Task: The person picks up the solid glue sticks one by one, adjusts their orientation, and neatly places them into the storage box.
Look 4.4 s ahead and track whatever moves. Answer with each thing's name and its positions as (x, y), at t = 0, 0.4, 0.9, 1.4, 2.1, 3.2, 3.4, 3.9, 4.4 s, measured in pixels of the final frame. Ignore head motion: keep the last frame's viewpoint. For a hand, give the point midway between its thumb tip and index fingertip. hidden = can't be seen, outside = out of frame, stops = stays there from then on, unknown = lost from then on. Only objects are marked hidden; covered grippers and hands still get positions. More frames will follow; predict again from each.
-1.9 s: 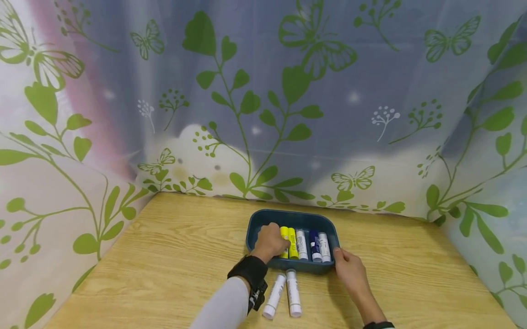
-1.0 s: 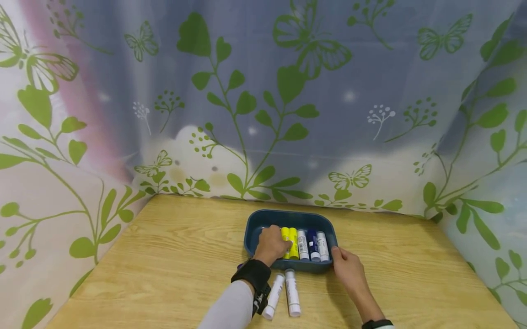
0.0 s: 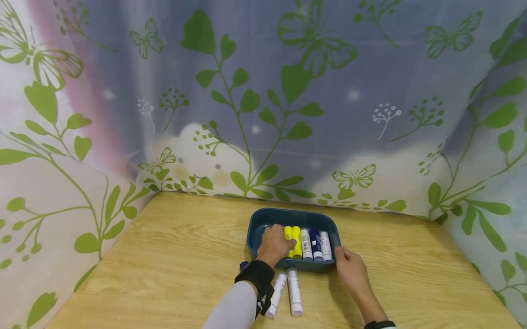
left hand: (289, 238) (289, 237) (288, 238) (287, 236) (287, 233) (268, 218) (262, 220) (247, 222) (243, 246)

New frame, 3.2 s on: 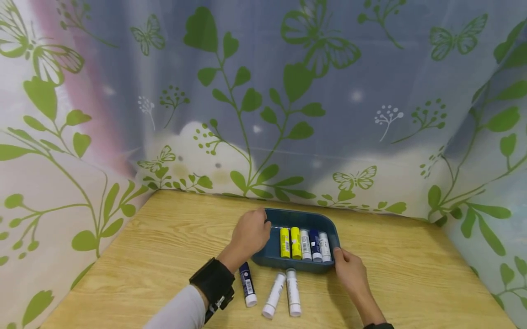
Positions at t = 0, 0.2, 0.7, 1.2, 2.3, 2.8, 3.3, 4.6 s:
left hand: (268, 218) (262, 220) (246, 222) (243, 246) (251, 273) (248, 271) stops

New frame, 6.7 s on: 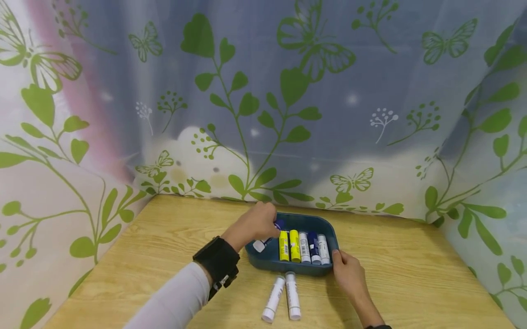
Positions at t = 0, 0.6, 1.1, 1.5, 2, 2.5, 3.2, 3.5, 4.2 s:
dark blue glue stick: (268, 235) (273, 231) (275, 239) (276, 242) stops
left hand: (271, 226) (273, 226) (276, 233) (277, 237) stops

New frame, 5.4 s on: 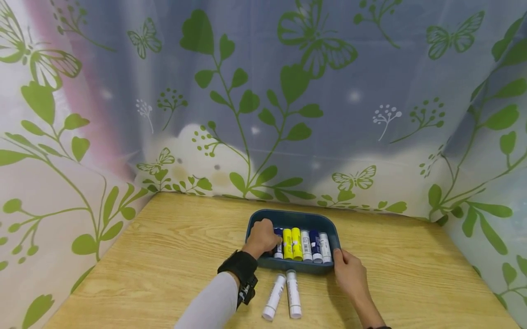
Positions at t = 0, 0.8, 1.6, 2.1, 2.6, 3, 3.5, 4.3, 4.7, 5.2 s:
left hand: (277, 236) (276, 235) (270, 227) (273, 222) (275, 220) (280, 234) (285, 265) (282, 283) stops

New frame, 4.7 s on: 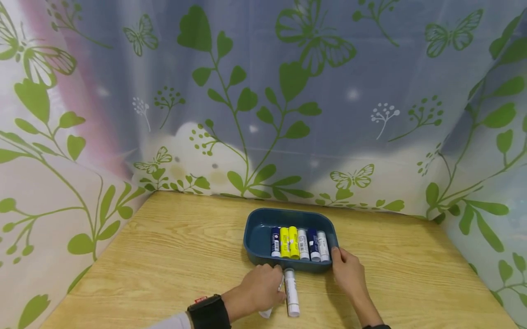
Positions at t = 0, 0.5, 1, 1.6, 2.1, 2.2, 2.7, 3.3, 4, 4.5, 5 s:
white glue stick: (273, 296) (273, 295) (272, 293) (272, 293) (271, 293) (271, 293) (269, 293) (268, 291) (267, 287) (269, 269) (267, 242)
left hand: (281, 282) (279, 279) (274, 281) (273, 285) (273, 286) (273, 286) (269, 284) (269, 282) (270, 280) (272, 264) (270, 239)

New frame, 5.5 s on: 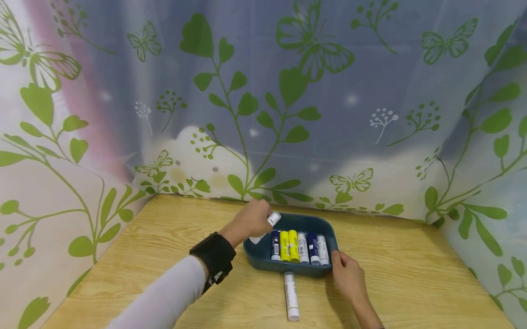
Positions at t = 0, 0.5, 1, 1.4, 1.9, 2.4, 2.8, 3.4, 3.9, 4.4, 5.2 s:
white glue stick: (265, 228) (267, 225) (268, 236) (268, 242) (269, 243) stops
left hand: (267, 225) (267, 221) (270, 230) (271, 235) (272, 236) (273, 238) (273, 239) (272, 238) (273, 238) (270, 235) (272, 229)

